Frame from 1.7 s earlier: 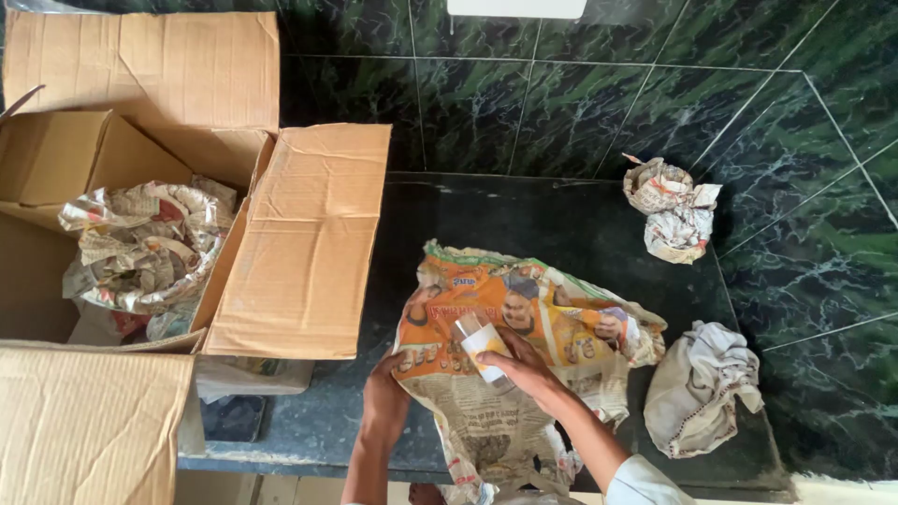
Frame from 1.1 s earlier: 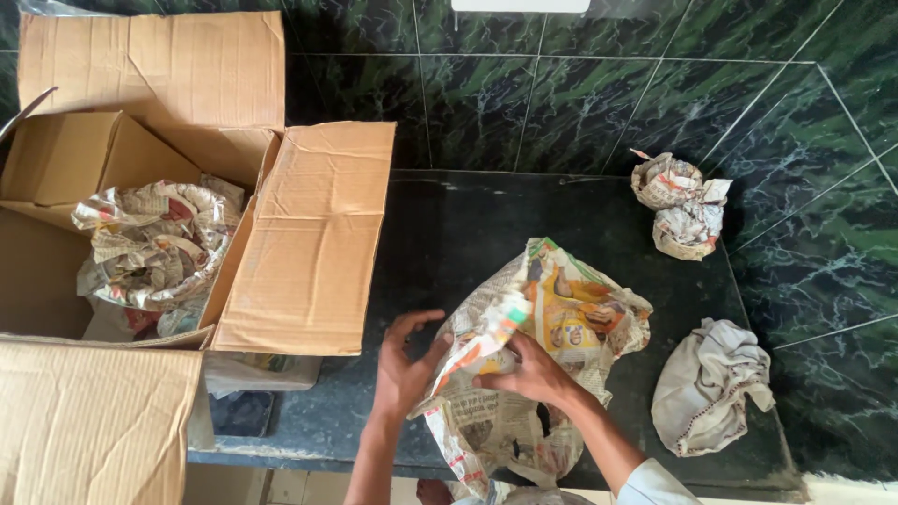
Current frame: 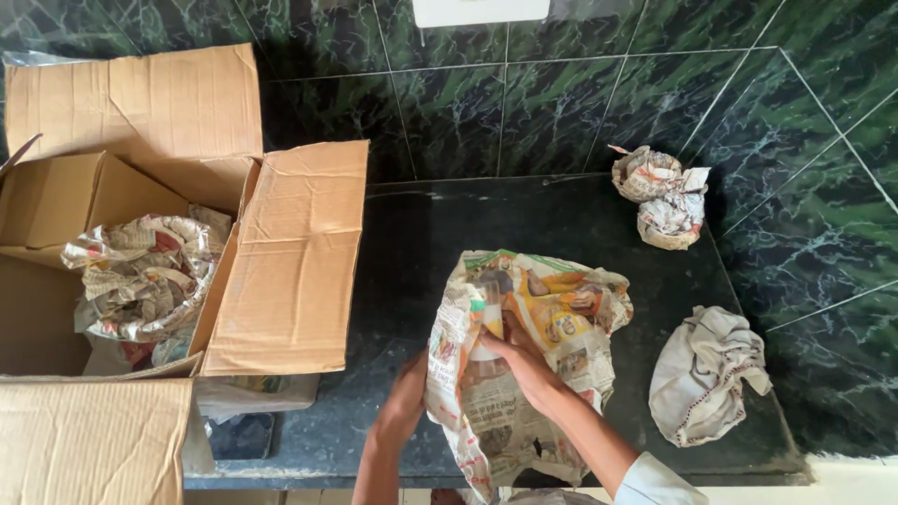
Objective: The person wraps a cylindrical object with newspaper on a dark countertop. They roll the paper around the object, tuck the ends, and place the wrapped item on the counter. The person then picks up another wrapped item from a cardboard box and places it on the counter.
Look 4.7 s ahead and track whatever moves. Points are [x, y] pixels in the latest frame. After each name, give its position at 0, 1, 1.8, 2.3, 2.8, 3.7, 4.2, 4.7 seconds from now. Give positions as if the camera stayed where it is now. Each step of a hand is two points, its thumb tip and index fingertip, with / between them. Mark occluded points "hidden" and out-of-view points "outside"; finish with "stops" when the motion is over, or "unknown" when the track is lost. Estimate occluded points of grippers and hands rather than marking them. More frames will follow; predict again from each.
clear glass tumbler with white and yellow label: [487, 337] [478, 289] [521, 319] [522, 320] [515, 371] [489, 407] [491, 415] [493, 429]
crumpled newspaper sheet with orange print: [519, 358] [506, 326] [502, 333] [538, 323] [537, 329] [526, 337] stops
left hand: [429, 348]/[450, 345] [434, 317]/[448, 301] [429, 363]/[436, 354] [593, 472]/[605, 488] [467, 399]/[468, 402] [468, 407]/[482, 400] [472, 424]/[467, 413] [470, 434]/[472, 426]
right hand: [482, 335]/[482, 311] [467, 308]/[465, 293] [515, 318]/[523, 307] [518, 321]/[523, 303] [518, 375]/[521, 358] [515, 466]/[529, 375] [554, 423]/[522, 389] [513, 472]/[492, 400]

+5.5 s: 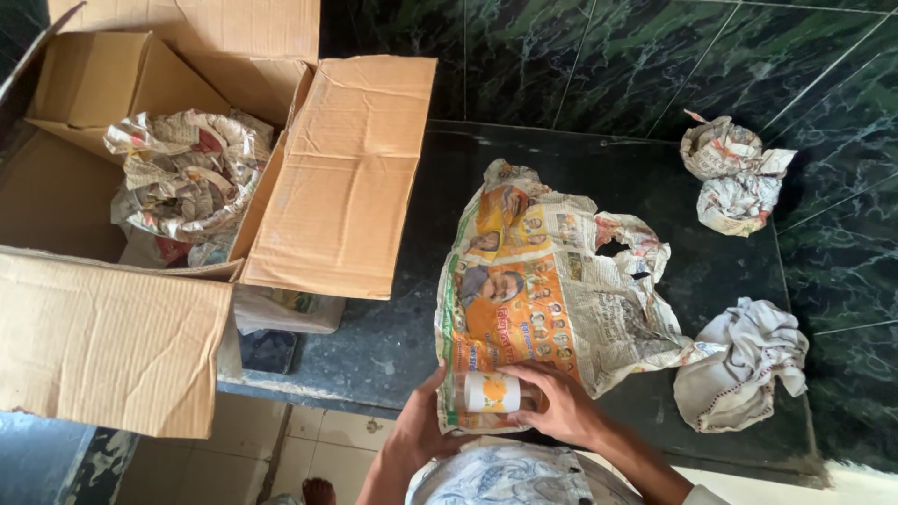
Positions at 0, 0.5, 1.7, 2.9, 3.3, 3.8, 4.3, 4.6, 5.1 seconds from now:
crumpled newspaper sheet with orange print: [547, 292] [551, 288] [551, 271] [536, 291] [524, 274] [525, 253] [554, 276] [549, 285] [551, 305]
left hand: [441, 364]/[474, 380] [466, 370]/[474, 377] [487, 291]/[482, 276] [489, 323]/[477, 298] [487, 288]/[481, 256] [461, 195]/[493, 189] [579, 254]/[586, 238] [568, 260]/[565, 229] [577, 308]/[586, 226]
right hand: [512, 421]/[500, 369] [508, 443]/[489, 363] [504, 337]/[518, 301] [495, 370]/[496, 331] [481, 355]/[502, 300] [608, 259]/[741, 139] [604, 286]/[627, 232] [607, 277]/[607, 273] [589, 290]/[581, 243]

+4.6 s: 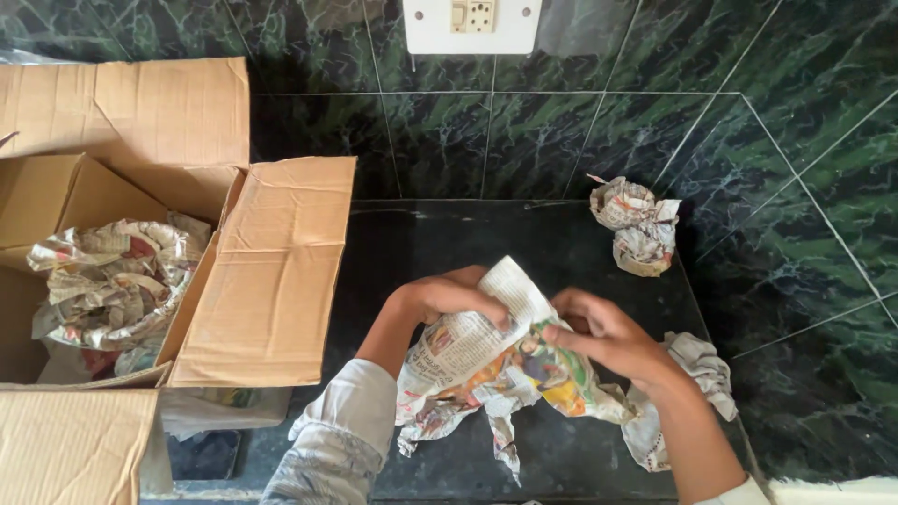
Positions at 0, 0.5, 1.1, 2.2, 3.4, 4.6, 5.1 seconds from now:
crumpled newspaper sheet with orange print: [491, 351] [492, 372] [487, 295] [537, 298] [530, 335] [509, 343] [519, 345]
left hand: [504, 326]/[502, 294] [514, 373]/[518, 291] [451, 212]/[470, 258] [425, 297]/[445, 216] [489, 377]/[528, 322] [480, 363]/[502, 289] [483, 368]/[506, 296]
right hand: [543, 337]/[544, 332] [524, 354]/[514, 309] [598, 217]/[584, 218] [681, 230]/[675, 214] [582, 335]/[561, 266] [608, 313]/[562, 297] [557, 321]/[542, 294]

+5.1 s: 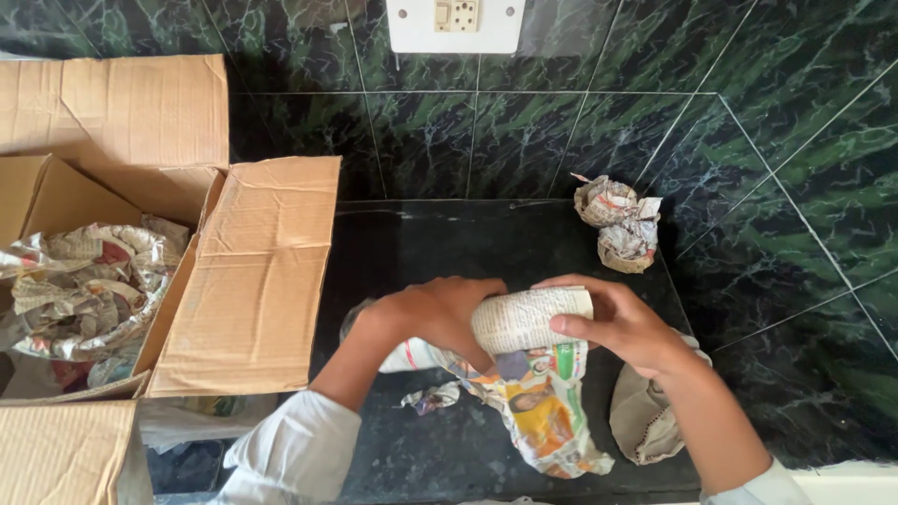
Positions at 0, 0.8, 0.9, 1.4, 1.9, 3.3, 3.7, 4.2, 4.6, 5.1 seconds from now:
crumpled newspaper sheet with orange print: [516, 344] [508, 323] [509, 328] [507, 312] [514, 364] [511, 310] [527, 334] [520, 340] [529, 309] [520, 333]
left hand: [482, 368]/[502, 295] [493, 345]/[511, 311] [484, 341]/[501, 302] [473, 325]/[471, 270] [498, 361]/[485, 317] [496, 325]/[541, 272] [522, 380]/[519, 298] [504, 362]/[516, 294] [504, 337]/[491, 265] [499, 324]/[521, 275]
right hand: [554, 319]/[538, 293] [575, 341]/[557, 251] [566, 357]/[541, 297] [584, 317]/[577, 282] [576, 349]/[554, 320] [560, 320]/[548, 281] [568, 348]/[555, 301] [591, 366]/[581, 334] [571, 324]/[554, 295] [567, 293]/[567, 280]

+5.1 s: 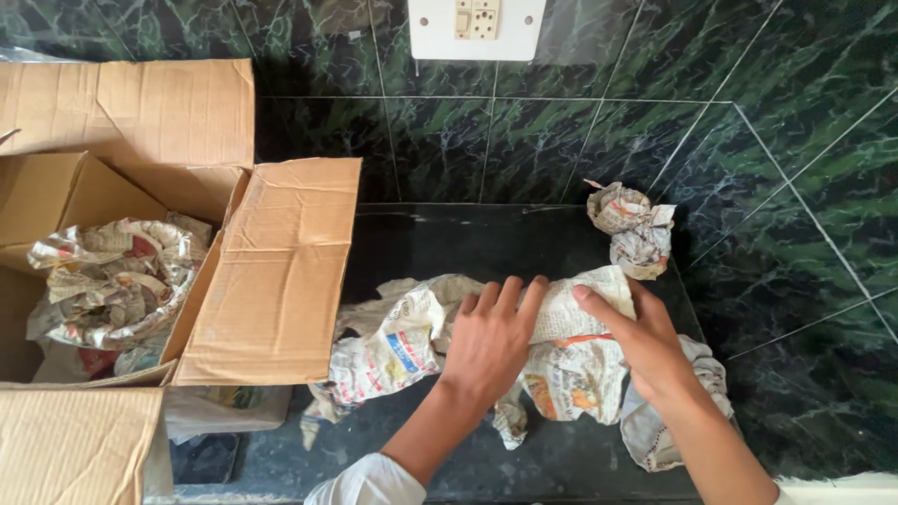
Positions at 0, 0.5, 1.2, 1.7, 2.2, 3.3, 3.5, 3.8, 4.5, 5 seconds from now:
crumpled newspaper sheet with orange print: [533, 334] [568, 322] [560, 383] [524, 368] [519, 355] [521, 354] [506, 347] [498, 338] [480, 336] [513, 370]
left hand: [513, 325]/[535, 276] [475, 325]/[488, 285] [546, 416]/[572, 348] [513, 392]/[521, 335] [521, 364]/[501, 318] [508, 352]/[487, 302] [498, 348]/[475, 297] [487, 337]/[463, 294] [507, 341]/[471, 304] [537, 391]/[525, 323]
right hand: [581, 295]/[581, 283] [620, 284]/[620, 265] [572, 365]/[565, 308] [564, 367]/[566, 366] [544, 350]/[539, 341] [578, 346]/[573, 346] [552, 379]/[552, 351] [550, 406]/[538, 377] [533, 430]/[503, 386] [575, 384]/[538, 322]

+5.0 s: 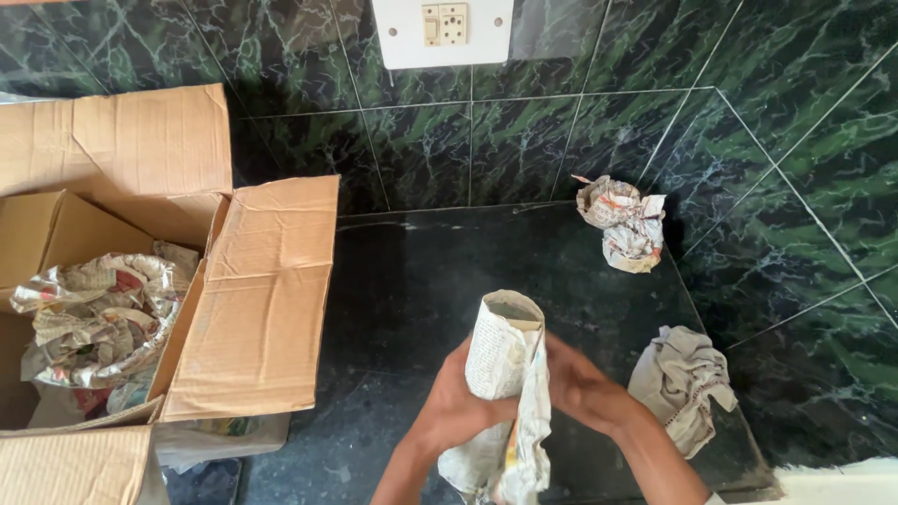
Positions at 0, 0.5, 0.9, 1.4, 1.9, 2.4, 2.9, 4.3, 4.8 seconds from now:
crumpled newspaper sheet with orange print: [505, 382] [518, 382] [530, 391] [540, 369] [522, 362] [556, 315] [531, 336] [523, 391] [527, 400]
left hand: [528, 403]/[513, 333] [533, 414]/[536, 352] [547, 407]/[547, 343] [496, 367]/[489, 338] [453, 334]/[459, 330] [508, 394]/[470, 345] [422, 343]/[434, 364] [456, 359]/[454, 347] [474, 373]/[441, 382]
right hand: [568, 392]/[530, 330] [507, 384]/[496, 341] [519, 369]/[518, 337] [556, 317]/[556, 303] [550, 323]/[552, 307] [602, 263]/[608, 248] [576, 276]/[581, 265] [526, 344]/[517, 342] [521, 354]/[520, 339]

